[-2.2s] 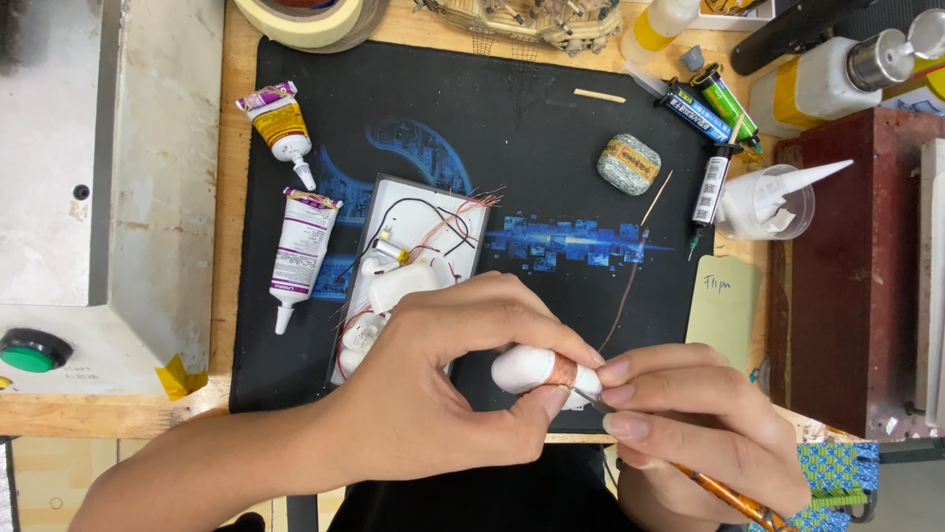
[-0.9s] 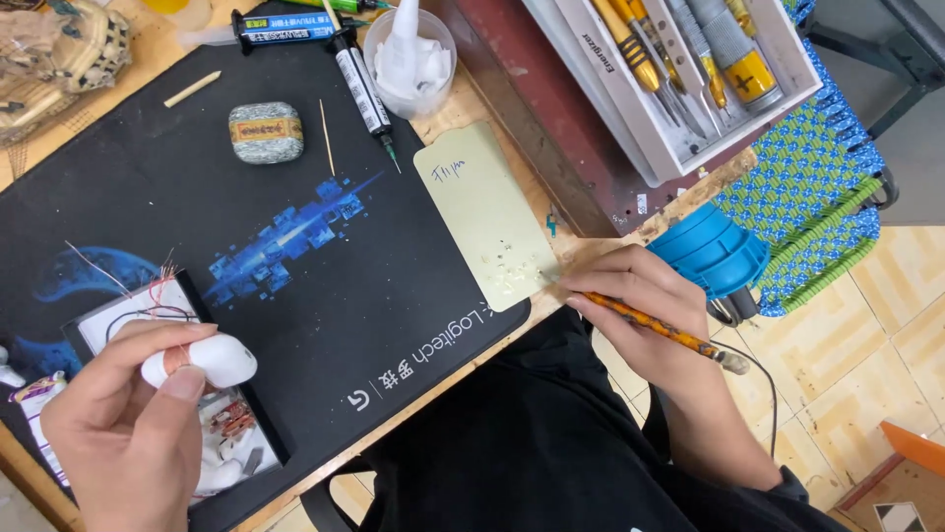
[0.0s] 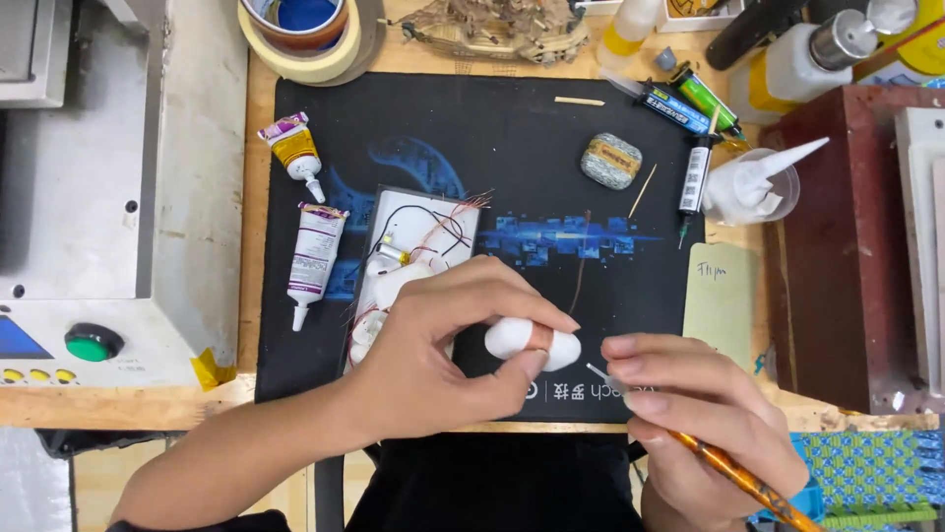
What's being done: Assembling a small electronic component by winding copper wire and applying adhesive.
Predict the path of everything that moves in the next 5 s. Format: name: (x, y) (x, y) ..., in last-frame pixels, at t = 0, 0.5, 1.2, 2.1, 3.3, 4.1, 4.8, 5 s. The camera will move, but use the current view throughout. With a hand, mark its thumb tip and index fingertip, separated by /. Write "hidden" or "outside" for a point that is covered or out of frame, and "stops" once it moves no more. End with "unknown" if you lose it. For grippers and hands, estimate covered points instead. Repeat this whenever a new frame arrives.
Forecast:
white earbud case wrapped with copper wire: (533, 343) (521, 352) (522, 350) (536, 360) (547, 369) (551, 377) stops
orange-handled craft knife: (719, 461) (675, 458) (668, 459) (691, 380) (671, 380) (669, 396) (667, 400) (667, 404)
left hand: (544, 347)/(568, 327) (537, 360)/(556, 333) (539, 361)/(559, 335) (548, 372)/(569, 347) (554, 378)/(570, 351) (568, 394)/(573, 359) stops
right hand: (635, 422)/(637, 400) (604, 422)/(596, 401) (590, 430)/(586, 399) (603, 359)/(615, 297) (593, 343)/(608, 312) (606, 358)/(628, 341) (603, 362)/(625, 346) (602, 365)/(624, 348)

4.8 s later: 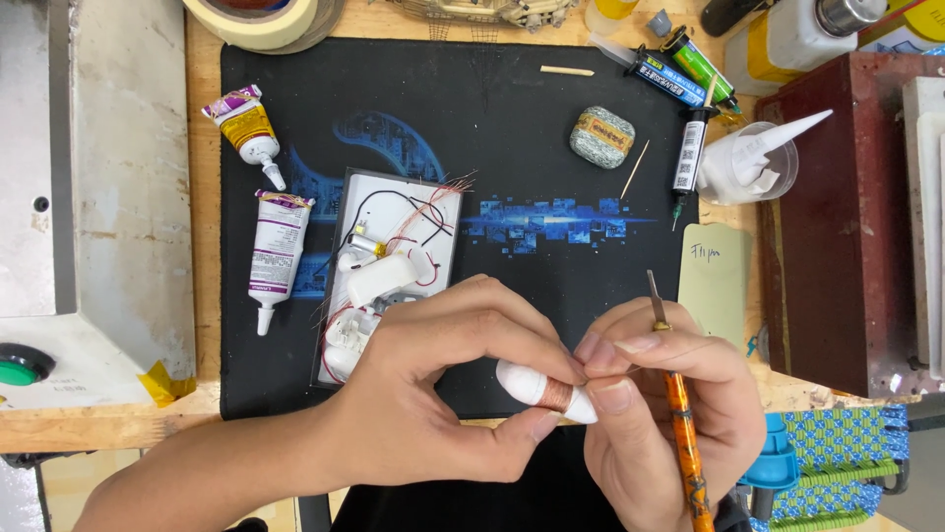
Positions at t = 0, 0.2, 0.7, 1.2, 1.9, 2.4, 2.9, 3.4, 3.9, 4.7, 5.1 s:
white earbud case wrapped with copper wire: (548, 392) (547, 394) (546, 390) (543, 375) (550, 343) (562, 363) (545, 341) (495, 290) (484, 281) (570, 343) (563, 379)
orange-handled craft knife: (681, 414) (681, 418) (678, 419) (679, 411) (630, 430) (643, 443) (641, 428) (825, 495) (814, 482) (795, 510) (720, 494)
left hand: (566, 407)/(575, 379) (567, 412)/(573, 379) (564, 415)/(572, 382) (558, 394)/(570, 371) (554, 361)/(577, 332) (566, 382)/(586, 335) (553, 354)/(571, 326) (507, 297)/(503, 269) (492, 286)/(490, 257) (576, 361)/(593, 330) (573, 403)/(585, 359)
right hand: (608, 371)/(631, 353) (607, 375)/(630, 356) (607, 375)/(632, 350) (607, 357)/(623, 323) (558, 366)/(580, 328) (571, 376)/(599, 354) (596, 382)/(599, 342) (778, 425)/(778, 419) (753, 413)/(760, 404) (752, 492)/(733, 456) (665, 484)/(652, 440)

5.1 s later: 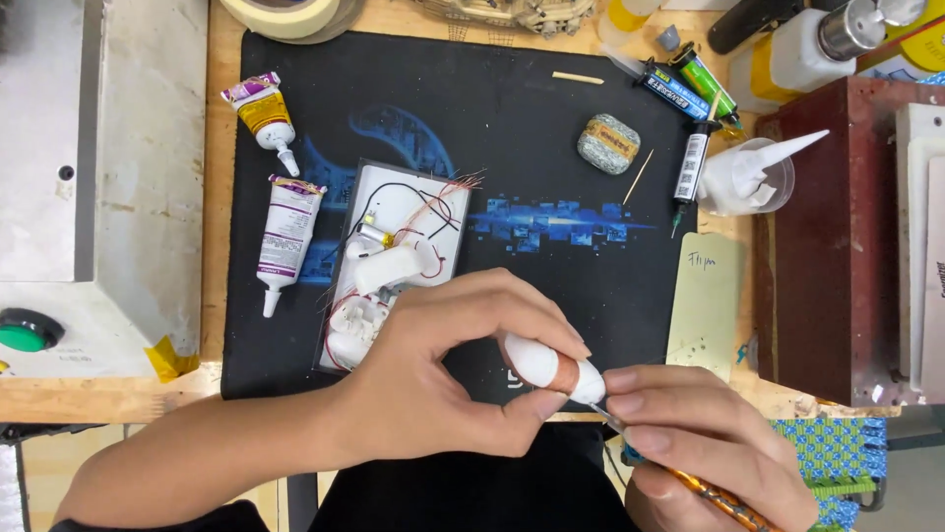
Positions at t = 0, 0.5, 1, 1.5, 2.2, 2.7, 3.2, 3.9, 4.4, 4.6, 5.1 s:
orange-handled craft knife: (701, 488) (686, 491) (683, 494) (679, 496) (714, 419) (703, 409) (696, 415) (687, 424) (688, 420) stops
left hand: (565, 394)/(580, 351) (572, 400)/(579, 355) (572, 403)/(578, 357) (569, 403)/(582, 360) (572, 404)/(587, 371) (574, 403)/(586, 371) (568, 404)/(590, 368) (560, 398)/(587, 366) (561, 389)/(589, 363) stops
right hand: (650, 477)/(639, 434) (627, 472)/(625, 432) (621, 476)/(620, 433) (618, 476)/(615, 436) (610, 398)/(671, 323) (611, 383)/(655, 321) (597, 389)/(645, 338) (586, 389)/(644, 340) (594, 384)/(645, 340) (594, 382)/(645, 340) (597, 375)/(647, 332)

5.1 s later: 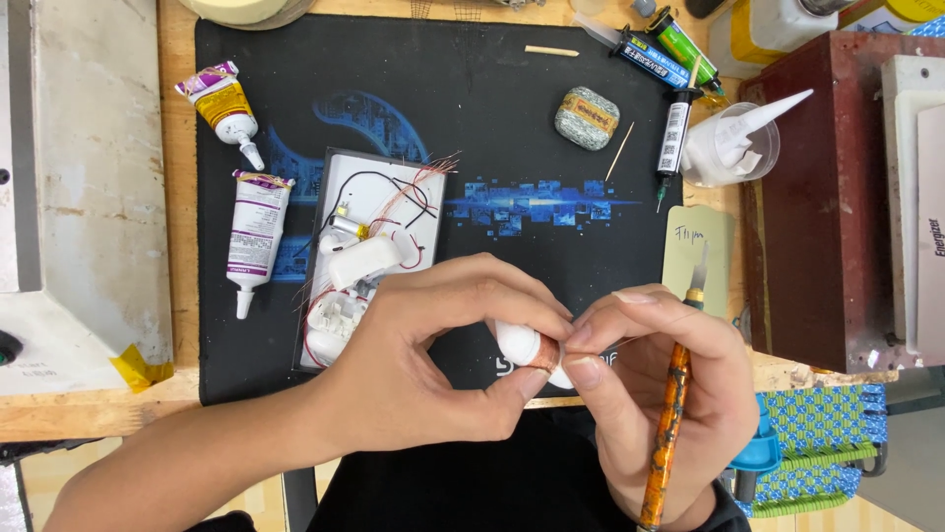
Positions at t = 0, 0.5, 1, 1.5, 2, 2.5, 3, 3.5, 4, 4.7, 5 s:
white earbud case wrapped with copper wire: (534, 352) (531, 348) (528, 350) (530, 349) (533, 350) (534, 337) (531, 332) (529, 334) (545, 338) stops
left hand: (549, 367)/(569, 338) (540, 371)/(566, 341) (536, 373)/(565, 348) (539, 371)/(570, 341) (540, 374)/(568, 343) (542, 377)/(557, 288) (540, 375)/(556, 277) (542, 374)/(556, 302) (547, 374)/(588, 274) (539, 374)/(582, 283) (537, 372)/(584, 290)
right hand: (581, 356)/(630, 308) (576, 354)/(625, 310) (566, 361)/(618, 313) (566, 359)/(625, 315) (568, 358)/(629, 322) (575, 356)/(647, 315) (563, 351)/(630, 307) (563, 356)/(624, 311) (573, 361)/(645, 321) (574, 354)/(642, 307) (567, 356)/(634, 310)

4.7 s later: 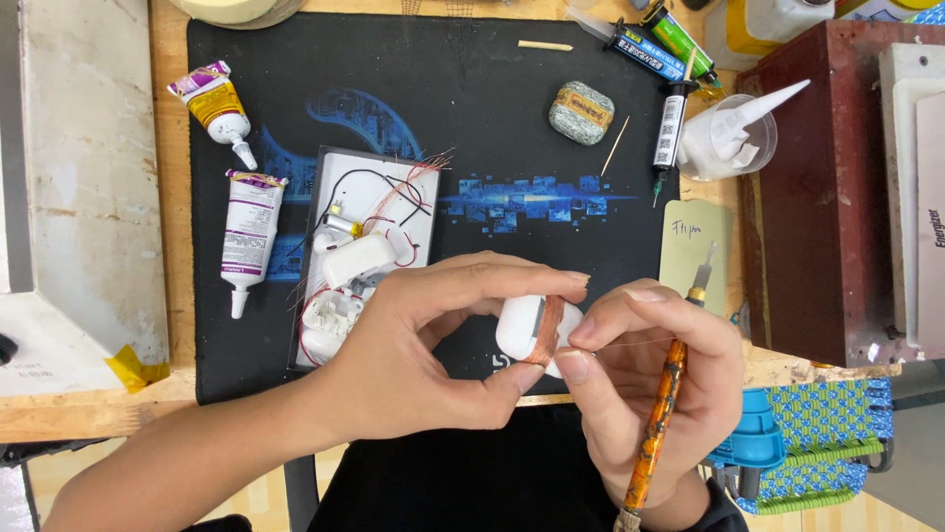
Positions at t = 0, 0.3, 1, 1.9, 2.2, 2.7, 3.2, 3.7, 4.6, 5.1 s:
white earbud case wrapped with copper wire: (539, 332) (538, 334) (534, 314) (497, 273) (497, 276) (499, 278) (450, 258) (305, 293) (406, 292) (562, 314)
orange-handled craft knife: (667, 384) (663, 393) (688, 385) (781, 454) (781, 449) (781, 448) (818, 447) (803, 428) (808, 437) (699, 428)
left hand: (535, 371)/(578, 279) (533, 369)/(579, 287) (529, 341)/(570, 260) (492, 296)/(509, 223) (493, 300)/(506, 226) (498, 299)/(505, 227) (451, 281)/(456, 210) (311, 301)/(335, 268) (399, 306)/(414, 246) (558, 336)/(595, 270)
right hand: (571, 352)/(638, 303) (563, 353)/(630, 306) (656, 358)/(686, 271) (732, 394)/(745, 381) (729, 392)/(740, 380) (728, 392)/(738, 379) (747, 387)/(758, 377) (731, 381)/(747, 359) (732, 390)/(743, 372) (642, 412)/(634, 384)

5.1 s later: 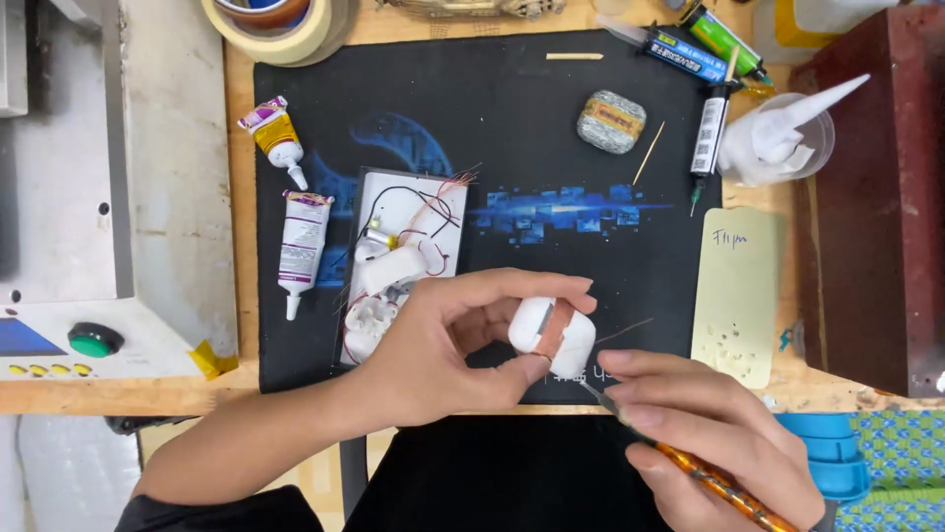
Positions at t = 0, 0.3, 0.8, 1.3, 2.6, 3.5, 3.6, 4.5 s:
white earbud case wrapped with copper wire: (552, 335) (525, 339) (523, 334) (521, 334) (539, 344) (543, 343) (539, 342) (534, 331)
orange-handled craft knife: (691, 465) (639, 468) (628, 457) (626, 455) (672, 386) (672, 387) (666, 391) (651, 395)
left hand: (549, 357)/(587, 292) (529, 365)/(561, 291) (528, 360)/(559, 287) (526, 359)/(556, 286) (539, 386)/(578, 293) (540, 381)/(574, 288) (538, 378)/(570, 289) (531, 366)/(565, 281)
right hand: (632, 443)/(625, 412) (589, 445)/(584, 410) (582, 436)/(584, 404) (585, 440)/(586, 404) (571, 368)/(614, 324) (577, 365)/(623, 327) (573, 365)/(615, 330) (561, 358)/(615, 337)

